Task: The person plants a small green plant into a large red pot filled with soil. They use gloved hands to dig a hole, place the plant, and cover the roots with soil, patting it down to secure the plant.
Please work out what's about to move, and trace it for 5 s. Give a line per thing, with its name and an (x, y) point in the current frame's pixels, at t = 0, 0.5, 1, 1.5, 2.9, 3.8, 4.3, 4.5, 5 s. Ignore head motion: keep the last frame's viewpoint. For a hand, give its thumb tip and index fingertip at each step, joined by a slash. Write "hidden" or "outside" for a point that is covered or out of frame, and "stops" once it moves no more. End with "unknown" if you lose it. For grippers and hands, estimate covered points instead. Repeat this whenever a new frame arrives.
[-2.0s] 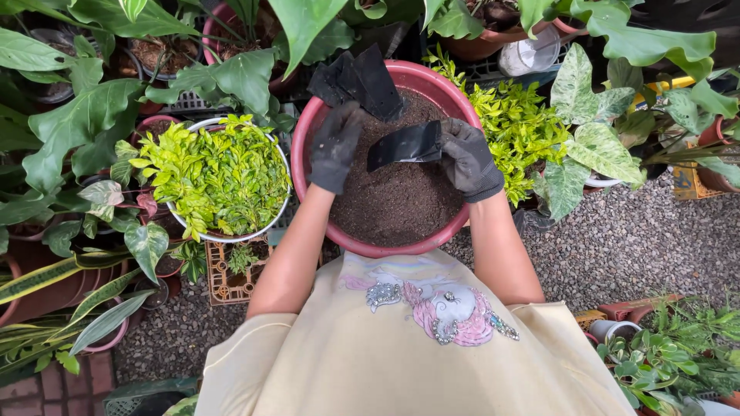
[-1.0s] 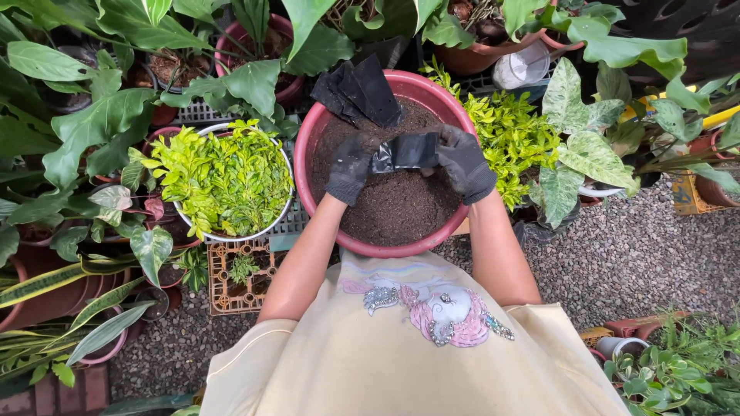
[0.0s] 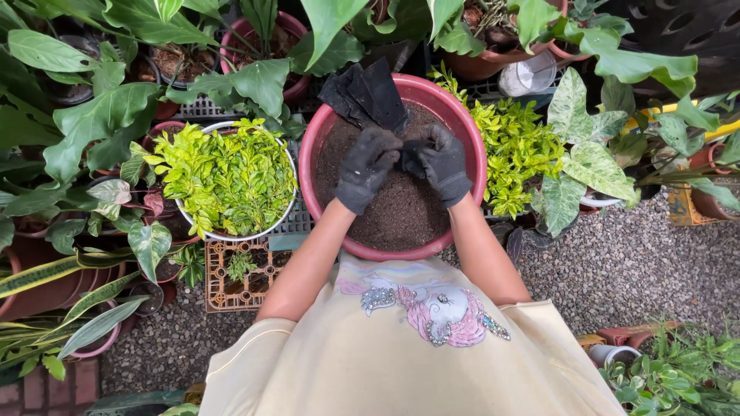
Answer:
small black plastic nursery bag: (413, 157) (413, 173) (409, 158) (418, 163) (405, 165) (402, 161) (395, 153) (397, 152) (402, 159)
left hand: (394, 159)/(397, 142) (401, 163)/(406, 153) (424, 166)/(403, 137) (417, 174)/(413, 161) (392, 170)/(394, 159) (392, 176)/(395, 147) (379, 161)/(384, 141) (384, 160)/(382, 138) (393, 166)/(397, 144)
right hand: (421, 149)/(426, 127) (415, 158)/(409, 144) (403, 165)/(411, 145) (419, 161)/(420, 151) (405, 174)/(407, 149) (408, 167)/(401, 146) (395, 205)/(395, 167) (396, 211)/(384, 179) (409, 173)/(406, 142)

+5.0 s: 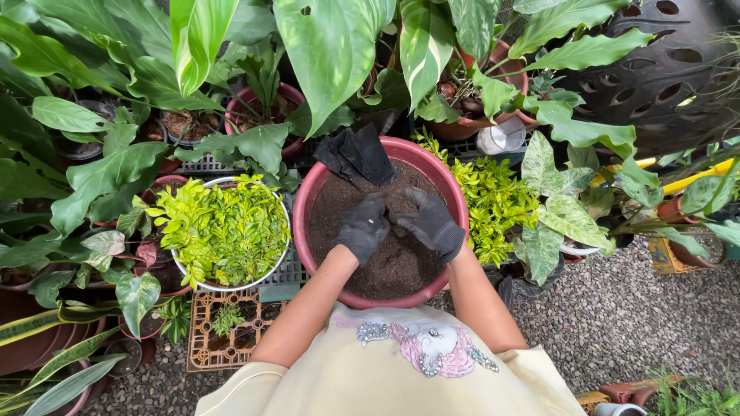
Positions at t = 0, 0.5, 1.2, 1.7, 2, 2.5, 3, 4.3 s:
small black plastic nursery bag: (393, 210) (388, 205) (388, 209) (382, 211) (378, 215) (377, 203) (389, 196) (392, 201)
left hand: (384, 217)/(388, 197) (382, 214)/(380, 189) (379, 216)/(377, 195) (372, 217)/(373, 195) (375, 217)/(372, 197) (350, 194)/(384, 193) (364, 200)/(374, 196) (368, 199)/(388, 195)
right hand: (399, 222)/(396, 195) (415, 198)/(413, 180) (412, 224)/(409, 208) (389, 229)/(382, 214) (380, 238)/(378, 228) (378, 220)/(376, 195) (386, 214)/(382, 200) (407, 218)/(407, 203)

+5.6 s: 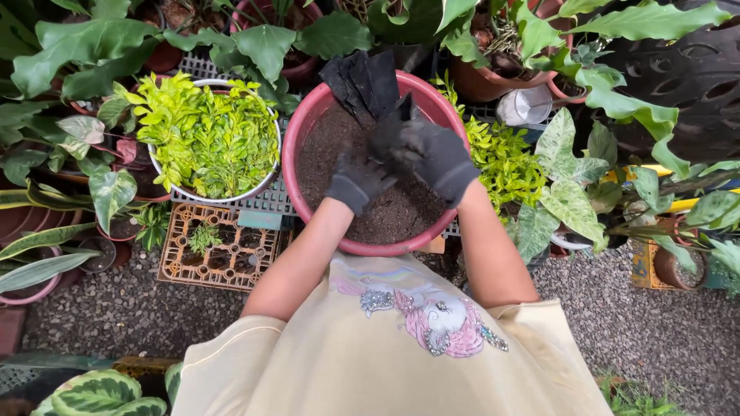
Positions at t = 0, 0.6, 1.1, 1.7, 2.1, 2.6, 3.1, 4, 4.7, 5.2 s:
small black plastic nursery bag: (391, 136) (393, 140) (399, 134) (398, 136) (390, 137) (394, 150) (400, 161) (382, 156) (393, 159) (390, 153)
left hand: (366, 138)/(375, 128) (354, 135)/(380, 124) (382, 139)/(395, 128) (375, 140)/(385, 135) (352, 125)/(399, 126) (375, 131)/(402, 134) (385, 135)/(411, 143) (367, 132)/(391, 138) (372, 137)/(395, 144) (372, 133)/(370, 135)
right hand: (394, 155)/(388, 138) (395, 145)/(402, 137) (417, 142)/(412, 120) (409, 157)/(405, 144) (397, 160)/(393, 142) (403, 170)/(409, 157) (415, 150)/(415, 133) (392, 194)/(397, 170) (423, 153)/(413, 136) (412, 163)/(410, 153)

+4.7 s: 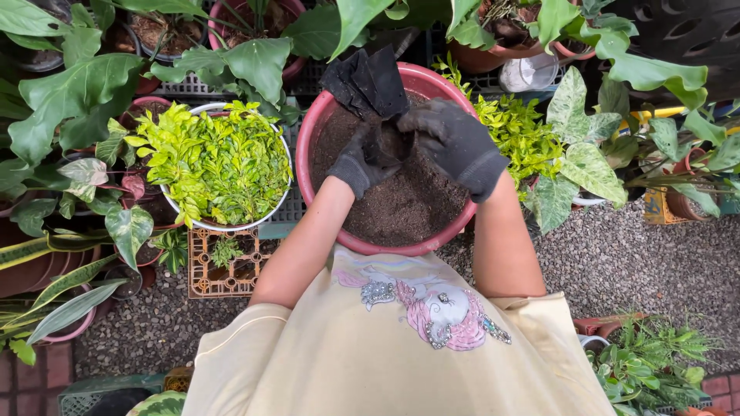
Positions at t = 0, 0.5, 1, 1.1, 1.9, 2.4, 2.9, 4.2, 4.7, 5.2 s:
small black plastic nursery bag: (391, 143) (386, 138) (397, 140) (396, 142) (369, 129) (398, 140) (393, 143) stops
left hand: (367, 122)/(392, 127) (365, 119)/(365, 121) (395, 133)/(392, 126) (389, 136)/(387, 131) (347, 119)/(355, 112) (381, 134)/(385, 126) (380, 147)/(386, 135) (376, 153)/(376, 131) (381, 151)/(380, 130) (383, 151)/(381, 130)
right hand: (415, 142)/(402, 126) (409, 148)/(406, 138) (411, 159)/(404, 145) (411, 157)/(407, 139) (367, 170)/(366, 139) (404, 180)/(402, 167) (422, 154)/(421, 145) (409, 126)/(419, 104) (416, 167)/(413, 157) (394, 133)/(394, 120)

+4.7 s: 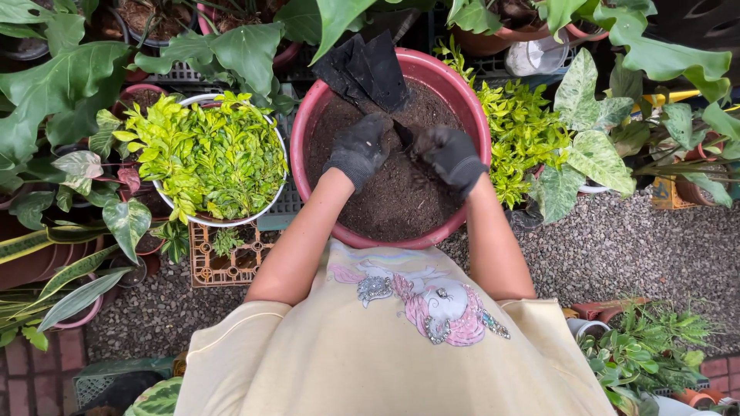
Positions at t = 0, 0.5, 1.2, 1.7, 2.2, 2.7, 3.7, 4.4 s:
left hand: (386, 143)/(384, 121) (388, 144)/(386, 121) (386, 148)/(383, 126) (388, 140)/(382, 127) (383, 138)/(380, 125) (378, 142)/(378, 127) (360, 117)/(352, 97) (362, 126)/(362, 116)
right hand: (422, 160)/(419, 149) (399, 126)/(400, 112) (409, 180)/(404, 162) (411, 127)/(408, 109) (415, 142)/(402, 131) (425, 146)/(419, 127) (420, 162)/(421, 137) (427, 156)/(424, 148)

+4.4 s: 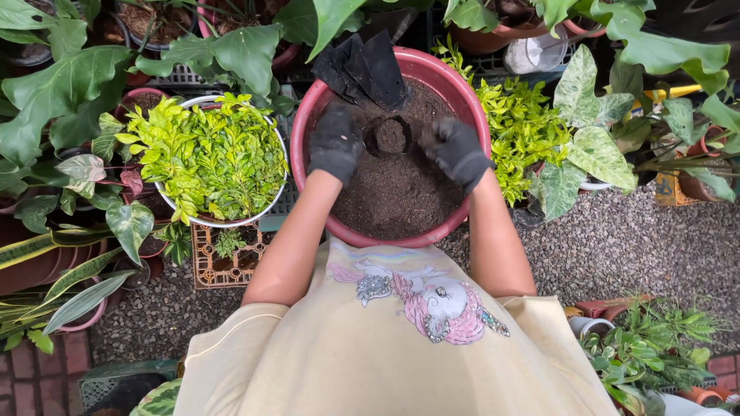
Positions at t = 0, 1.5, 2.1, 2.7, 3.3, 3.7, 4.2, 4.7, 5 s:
small black plastic nursery bag: (388, 136) (385, 141) (382, 138) (381, 137) (381, 137) (377, 136) (398, 113) (381, 130) (386, 136)
left hand: (360, 126)/(361, 117) (379, 141)/(367, 134) (370, 140)/(365, 128) (368, 140)/(362, 130) (376, 141)/(371, 127) (365, 133)/(362, 123) (333, 111)/(343, 109) (354, 120)/(385, 119) (363, 125)/(381, 120)
right hand: (425, 155)/(423, 148) (409, 162)/(408, 150) (410, 145)/(397, 128) (398, 146)/(394, 133) (395, 148)/(392, 134) (396, 152)/(388, 133) (412, 126)/(417, 119) (406, 147)/(406, 129) (408, 129)/(408, 103)

